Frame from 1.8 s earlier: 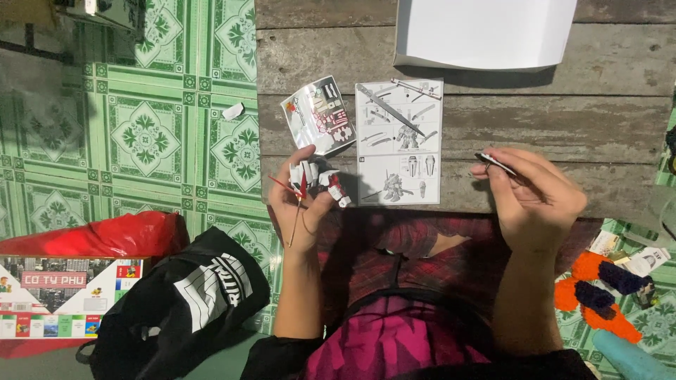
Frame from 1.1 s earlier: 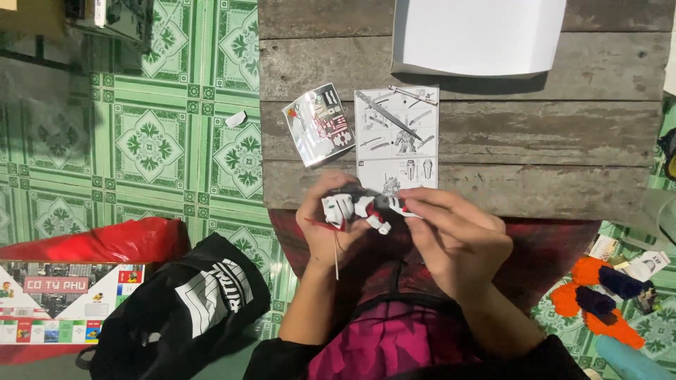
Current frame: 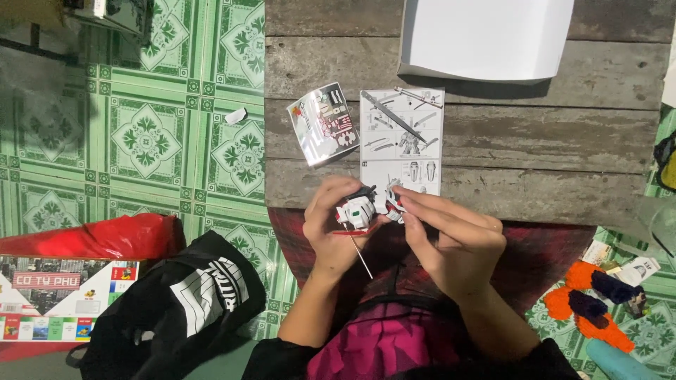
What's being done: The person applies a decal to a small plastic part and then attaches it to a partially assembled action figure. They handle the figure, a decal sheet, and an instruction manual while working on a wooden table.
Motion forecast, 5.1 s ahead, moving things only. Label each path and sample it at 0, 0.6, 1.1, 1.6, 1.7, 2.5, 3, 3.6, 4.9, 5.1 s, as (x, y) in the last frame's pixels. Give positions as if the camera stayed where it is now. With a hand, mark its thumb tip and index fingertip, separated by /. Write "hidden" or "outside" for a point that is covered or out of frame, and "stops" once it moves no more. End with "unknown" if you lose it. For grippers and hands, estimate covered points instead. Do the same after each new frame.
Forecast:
white and red robot action figure: (359, 213) (366, 211) (368, 213) (369, 215) (369, 215) (390, 212) (390, 213) (376, 197) (344, 188) (360, 192)
small black, red and white shield: (395, 198) (397, 201) (400, 206) (399, 207) (400, 208) (418, 195) (418, 196) (412, 203) (351, 203) (367, 207)
slim white scabbard with red markings: (419, 98) (419, 98) (419, 98) (419, 98) (419, 98) (419, 98) (419, 98) (419, 98) (411, 190) (410, 208)
left hand: (390, 212)/(357, 184) (389, 210)/(361, 180) (378, 219)/(362, 186) (381, 218)/(368, 192) (382, 219)/(367, 192) (399, 221)/(373, 183) (403, 231)/(373, 188) (391, 217)/(362, 171) (345, 210)/(360, 167) (358, 213)/(371, 178)
right hand: (404, 210)/(395, 201) (397, 208)/(403, 197) (410, 209)/(412, 201) (401, 214)/(401, 210) (403, 208)/(402, 206) (407, 202)/(419, 185) (413, 207)/(423, 190) (400, 207)/(409, 188) (411, 184)/(408, 180) (417, 208)/(393, 211)

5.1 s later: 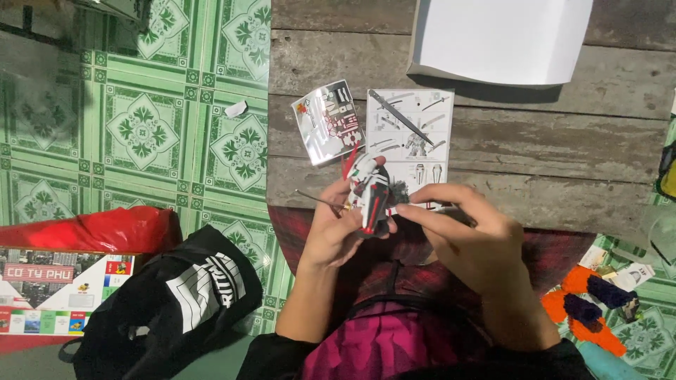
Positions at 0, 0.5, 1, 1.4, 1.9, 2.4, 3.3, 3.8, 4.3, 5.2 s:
white and red robot action figure: (368, 190) (374, 199) (380, 209) (380, 209) (378, 205) (375, 202) (365, 198) (370, 194) (379, 196) (392, 209)
small black, red and white shield: (374, 205) (387, 213) (397, 216) (395, 213) (392, 213) (392, 209) (369, 210) (395, 209) (398, 208) (414, 222)
slim white scabbard with red markings: (420, 208) hidden hidden hidden hidden hidden (416, 224) (456, 203) (451, 222) (453, 230)
left hand: (365, 211)/(378, 176) (385, 226)/(377, 172) (386, 237)/(379, 186) (388, 235)/(382, 182) (386, 234)/(377, 183) (387, 232)/(376, 177) (370, 223)/(372, 165) (385, 225)/(362, 169) (388, 223)/(378, 172) (395, 242)/(383, 181)
right hand: (426, 208)/(403, 211) (411, 218)/(398, 212) (419, 216)/(409, 215) (423, 214)/(405, 220) (418, 216)/(404, 218) (411, 214)/(403, 209) (422, 215)/(418, 215) (440, 213)/(451, 196) (438, 216)/(442, 194) (427, 222)/(454, 234)

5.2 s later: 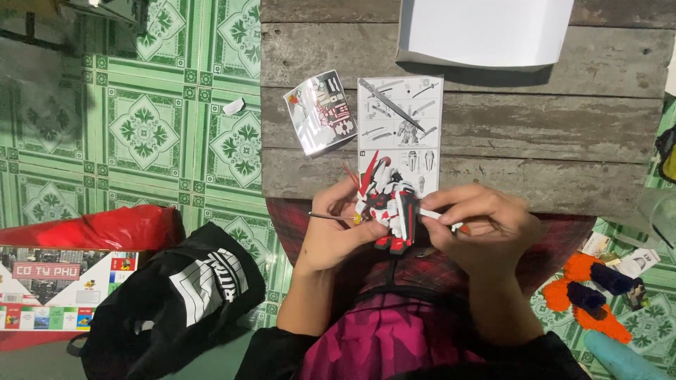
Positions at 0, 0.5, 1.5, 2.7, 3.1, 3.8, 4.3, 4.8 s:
white and red robot action figure: (384, 203) (392, 208) (391, 216) (406, 287) (412, 294) (426, 299) (424, 296) (422, 303)
small black, red and white shield: (407, 215) (438, 201) (429, 222) (411, 309) (431, 314) (469, 314) (469, 307) (464, 317)
left hand: (389, 235)/(375, 175) (413, 233)/(379, 178) (392, 240)/(387, 185) (402, 314)/(421, 254) (410, 318)/(419, 266) (429, 327)/(419, 264) (429, 335)/(427, 274) (422, 332)/(415, 270)
right hand: (418, 214)/(444, 225) (418, 205)/(430, 206) (417, 208)/(418, 223) (438, 321)/(444, 328) (449, 329)/(451, 329) (453, 306)/(457, 321) (442, 305)/(453, 310) (446, 313)/(449, 322)

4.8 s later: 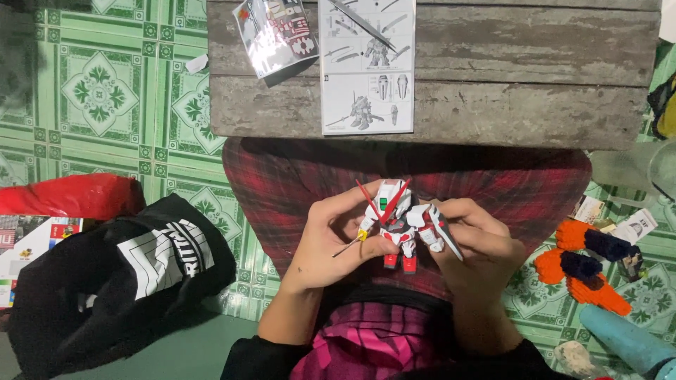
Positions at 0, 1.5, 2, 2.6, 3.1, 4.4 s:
white and red robot action figure: (397, 222) outside outside outside outside outside
small black, red and white shield: (445, 232) outside outside outside outside outside
left hand: (398, 252)/(389, 187) outside outside outside outside (315, 8)/outside
right hand: (425, 229)/(429, 243) (379, 87)/(377, 61) (383, 92)/(379, 72) (385, 91)/(379, 71) (372, 66)/(365, 45) outside

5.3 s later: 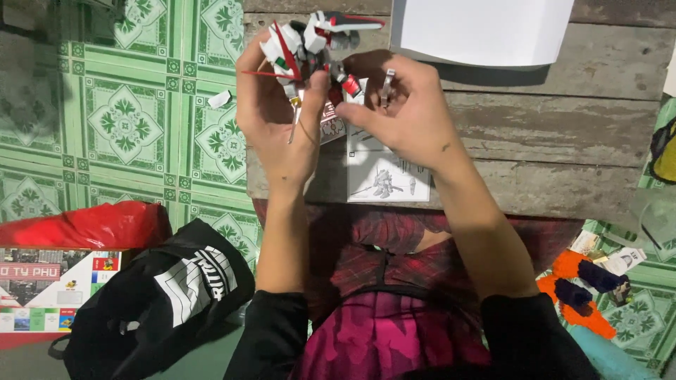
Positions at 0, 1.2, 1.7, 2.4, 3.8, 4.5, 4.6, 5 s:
white and red robot action figure: (306, 58) (313, 30) (286, 59) (351, 155) (402, 208) stops
small black, red and white shield: (352, 23) hidden (330, 38) (380, 160) (447, 215) (447, 216) (446, 215) (444, 210)
slim white scabbard with red markings: (388, 87) (405, 63) (446, 85) (451, 169) hidden hidden hidden hidden
left hand: (323, 79)/(277, 33) (324, 33)/outside (290, 76)/(243, 25) (348, 168)/(337, 118) (391, 225)/(389, 171) (391, 223)/(388, 175) (394, 224)/(388, 176) (392, 224)/(383, 168)
right hand: (343, 115)/(351, 77) (347, 87)/(360, 43) (437, 105)/(414, 67) (457, 172)/(437, 153) (431, 219)/(439, 214) (428, 212)/(433, 222) (428, 214)/(433, 223) (416, 199)/(433, 213)

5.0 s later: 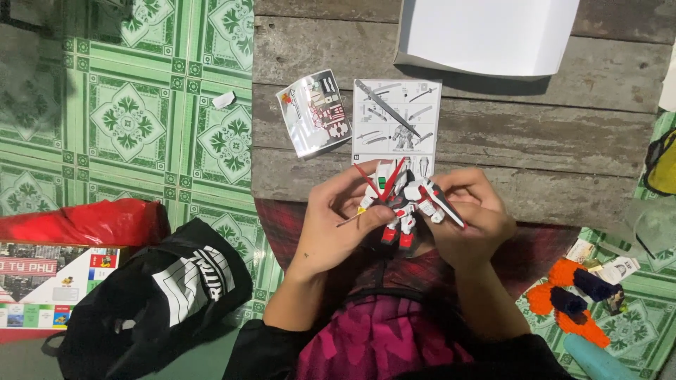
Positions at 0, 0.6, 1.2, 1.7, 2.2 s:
white and red robot action figure: (398, 203) (368, 135) (327, 32) outside (314, 1)
small black, red and white shield: (444, 206) (416, 125) (376, 10) outside outside
left hand: (393, 218)/(384, 164) (377, 158)/(350, 105) (342, 57)/outside (320, 26)/outside (323, 44)/outside
right hand: (415, 196)/(432, 210) (406, 153)/(424, 123) (347, 92)/(362, 59) (412, 136)/(412, 117) (408, 130)/(409, 121)

